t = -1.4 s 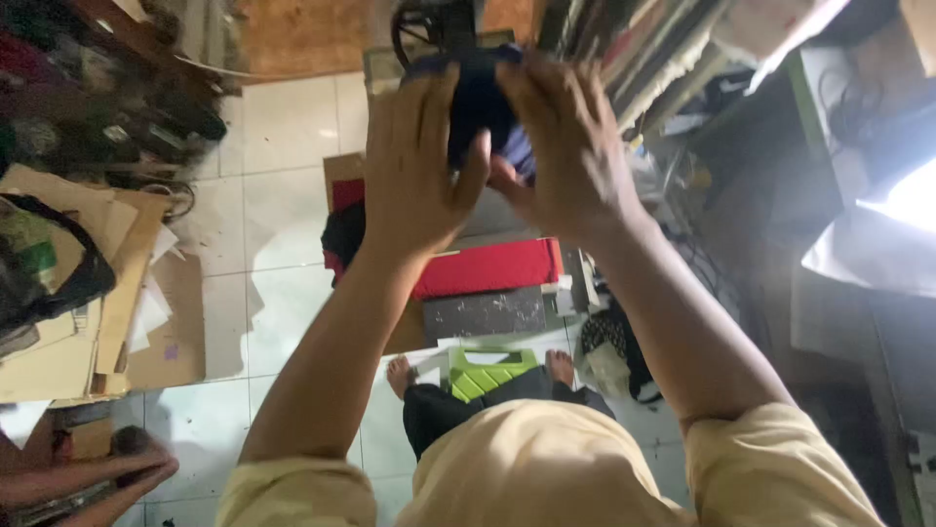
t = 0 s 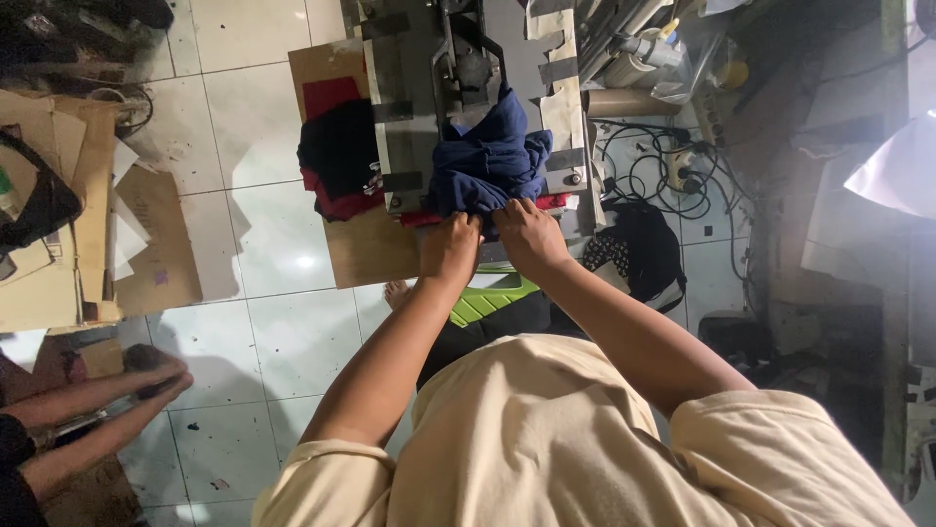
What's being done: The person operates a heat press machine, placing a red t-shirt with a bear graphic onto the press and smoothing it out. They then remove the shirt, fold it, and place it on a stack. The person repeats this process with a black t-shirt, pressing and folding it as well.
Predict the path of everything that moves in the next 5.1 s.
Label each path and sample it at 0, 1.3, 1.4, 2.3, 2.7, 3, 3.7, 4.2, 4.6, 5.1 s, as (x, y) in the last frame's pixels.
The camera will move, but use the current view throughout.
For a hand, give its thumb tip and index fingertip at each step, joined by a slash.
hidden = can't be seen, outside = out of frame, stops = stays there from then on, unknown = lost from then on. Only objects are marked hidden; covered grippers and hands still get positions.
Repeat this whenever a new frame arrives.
heat press upper platen with blue cloth-wrapped handle: (480, 124) (479, 110) (480, 109) (477, 105) (476, 105) (478, 106) (465, 73) (475, 9) (477, 6) (474, 25)
left hand: (479, 240)/(475, 230) (480, 240)/(473, 232) (480, 240)/(473, 232) (478, 241)/(470, 237) (478, 243)/(471, 238) (475, 240)/(472, 230) (422, 2)/outside outside outside (408, 104)/(391, 60)
right hand: (503, 231)/(504, 225) (504, 232)/(503, 226) (503, 235)/(503, 226) (503, 236)/(499, 223) (504, 238)/(501, 228) (507, 240)/(499, 223) (505, 18)/outside outside outside (531, 74)/(542, 30)

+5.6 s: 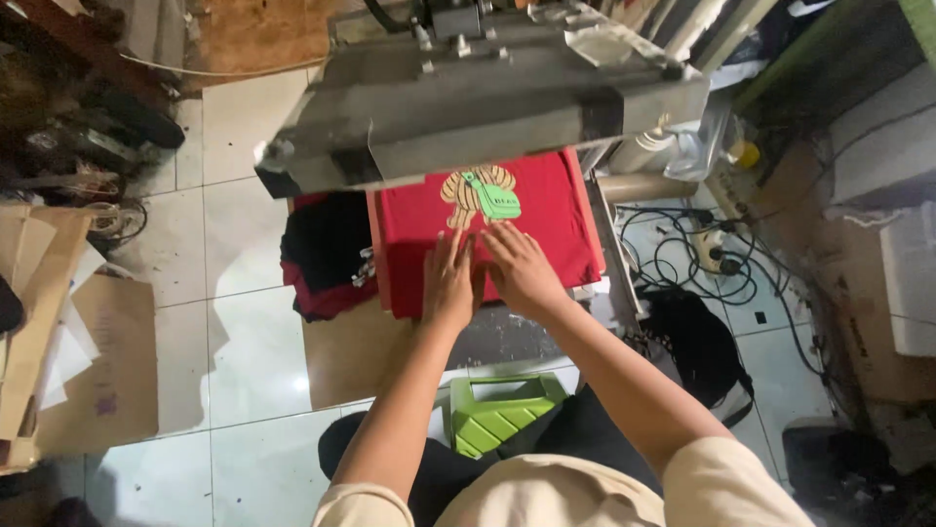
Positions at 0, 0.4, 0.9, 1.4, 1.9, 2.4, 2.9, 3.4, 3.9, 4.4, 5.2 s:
red t-shirt with bear graphic: (486, 217) (494, 310) (494, 310) (494, 310) (494, 310) (497, 304) (507, 311) (509, 319) (516, 342) (529, 418) (503, 326)
sliding lower platen with salmon pad: (486, 222) (481, 225) (482, 226) (493, 276) (495, 290) stops
left hand: (471, 275)/(472, 241) (405, 290)/(374, 273) (409, 294)/(380, 290) (424, 364)/(388, 363) (467, 333)/(448, 298) (407, 298)/(389, 295) (404, 279)/(394, 280) (408, 297)/(397, 297) (404, 304)/(399, 304) (353, 302)/(348, 298) (417, 352)/(402, 349)
right hand: (488, 268)/(480, 233) (573, 255)/(591, 227) (574, 262)/(590, 262) (594, 333)/(613, 334) (523, 326)/(530, 285) (593, 279)/(605, 273) (582, 251)/(585, 252) (581, 272)/(585, 269) (595, 278)/(595, 279) (661, 266)/(671, 261) (609, 327)/(613, 317)

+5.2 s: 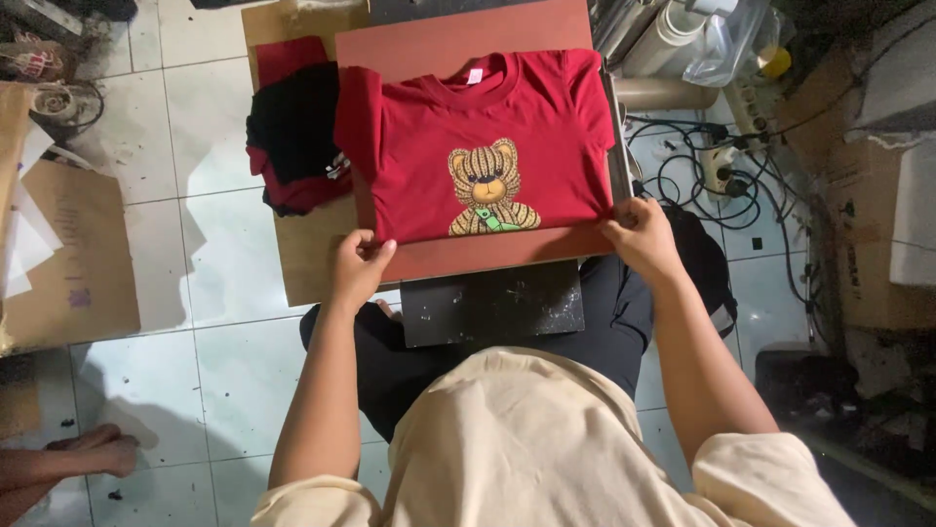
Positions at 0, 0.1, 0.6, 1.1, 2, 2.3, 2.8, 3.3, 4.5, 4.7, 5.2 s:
red t-shirt with bear graphic: (480, 149) (481, 149) (486, 138) (479, 115) (479, 143) (477, 142) (478, 144) (481, 162) stops
left hand: (396, 244)/(381, 242) (395, 234)/(381, 243) (343, 174)/(334, 193) (264, 85)/(254, 119) (381, 223)/(366, 230) (429, 230)/(419, 217) (509, 233)/(497, 202) (509, 246)/(507, 238) (399, 241)/(396, 235) (395, 240)/(392, 236) (385, 246)/(384, 240)
right hand: (605, 228)/(611, 218) (600, 213)/(612, 219) (651, 148)/(660, 160) (702, 63)/(732, 82) (595, 207)/(609, 208) (587, 209)/(610, 199) (580, 182)/(598, 173) (589, 208)/(604, 193) (581, 232)/(580, 222) (584, 229)/(582, 223) (603, 231)/(597, 227)

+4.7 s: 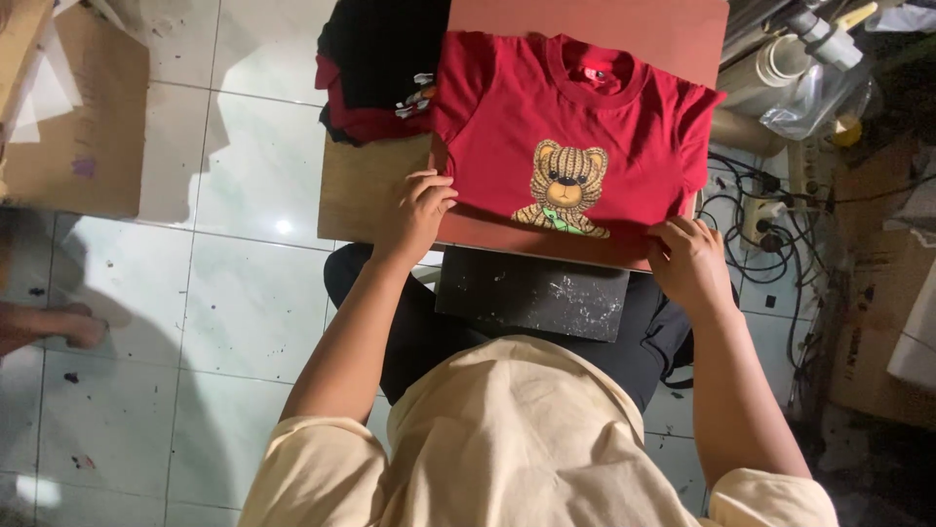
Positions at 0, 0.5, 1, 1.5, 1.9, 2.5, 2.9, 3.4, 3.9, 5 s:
red t-shirt with bear graphic: (570, 139) (574, 144) (614, 171) (642, 47) (576, 121) (583, 130) (575, 134) (572, 134) (576, 136) (580, 134)
left hand: (459, 201)/(456, 196) (449, 204)/(449, 198) (441, 91)/(444, 87) (458, 90)/(464, 88) (448, 184)/(448, 181) (557, 169)/(568, 142) (518, 187)/(510, 137) (533, 183)/(528, 134) (516, 188)/(510, 142) (535, 207)/(527, 184)
right hand: (653, 244)/(653, 237) (673, 251)/(668, 246) (820, 177)/(816, 161) (779, 150)/(788, 144) (676, 233)/(676, 224) (586, 179)/(592, 142) (612, 192)/(643, 152) (593, 172)/(622, 130) (604, 200)/(633, 158) (588, 227)/(618, 203)

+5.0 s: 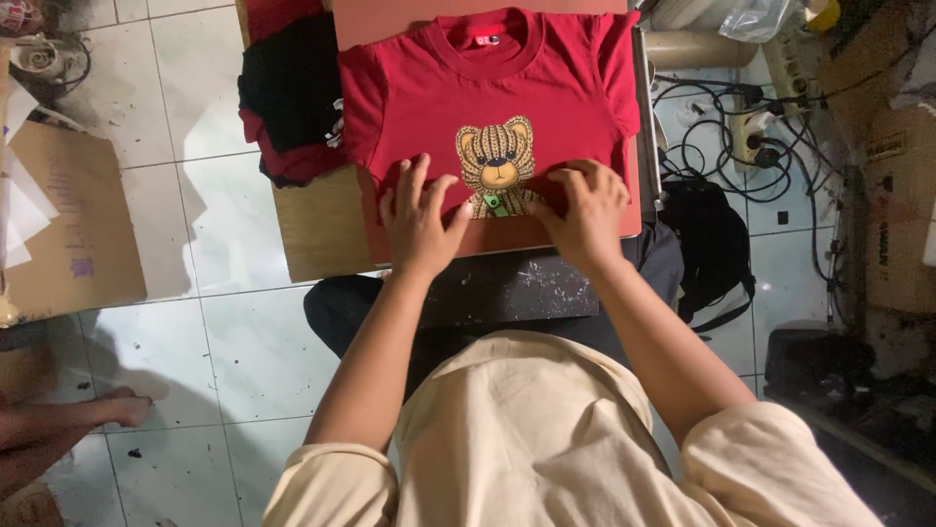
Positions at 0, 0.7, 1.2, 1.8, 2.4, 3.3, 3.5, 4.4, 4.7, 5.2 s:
left hand: (469, 206)/(455, 185) (465, 224)/(458, 215) (483, 174)/(474, 131) (467, 182)/(452, 134) (447, 154)/(438, 118) (418, 232)/(408, 212) (412, 222)/(403, 211) (476, 230)/(465, 198) (469, 199)/(453, 200) (469, 211)/(452, 213)
right hand: (530, 211)/(552, 179) (532, 216)/(545, 212) (491, 193)/(499, 140) (481, 177)/(492, 126) (532, 177)/(543, 126) (598, 213)/(604, 200) (606, 204)/(609, 200) (533, 225)/(538, 193) (535, 195)/(544, 188) (533, 204)/(549, 198)

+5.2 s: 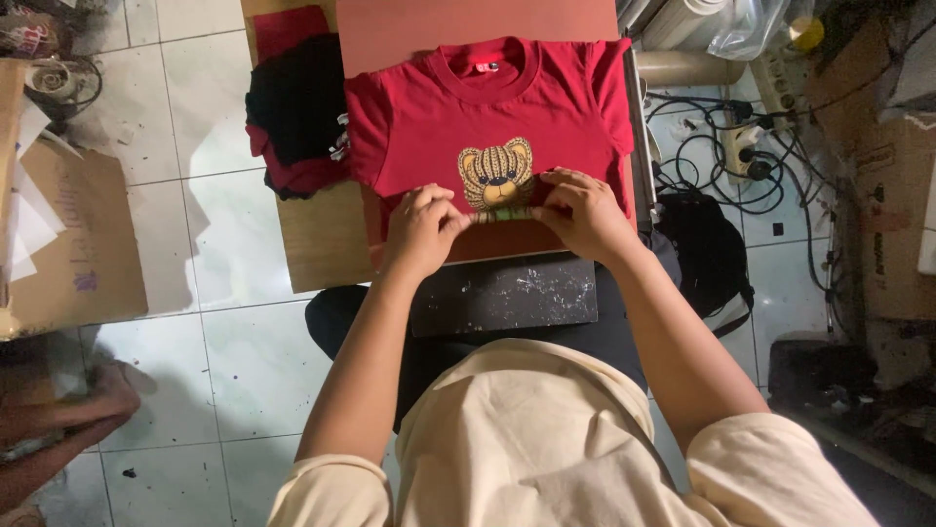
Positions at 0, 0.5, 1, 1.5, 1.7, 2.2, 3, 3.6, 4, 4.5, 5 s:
stack of folded black and red shirts: (297, 105) (297, 105) (297, 105) (297, 105) (297, 105) (297, 105) (297, 105) (296, 109) (242, 164) (142, 225) (140, 280)
left hand: (470, 220)/(454, 222) (468, 232)/(457, 182) (462, 233)/(452, 184) (489, 209)/(483, 165) (489, 209)/(482, 162) (470, 219)/(449, 176) (351, 181)/(349, 186) (265, 141)/(275, 162) (195, 173)/(190, 183) (49, 225)/(53, 224) (50, 299)/(68, 297)
right hand: (532, 212)/(548, 207) (529, 220)/(537, 169) (497, 213)/(503, 166) (528, 211)/(535, 169) (506, 199)/(517, 150) (527, 198)/(541, 151) (399, 220)/(390, 202) (347, 194)/(304, 144) (289, 177)/(255, 153) (247, 269)/(232, 211) (238, 252)/(215, 224)

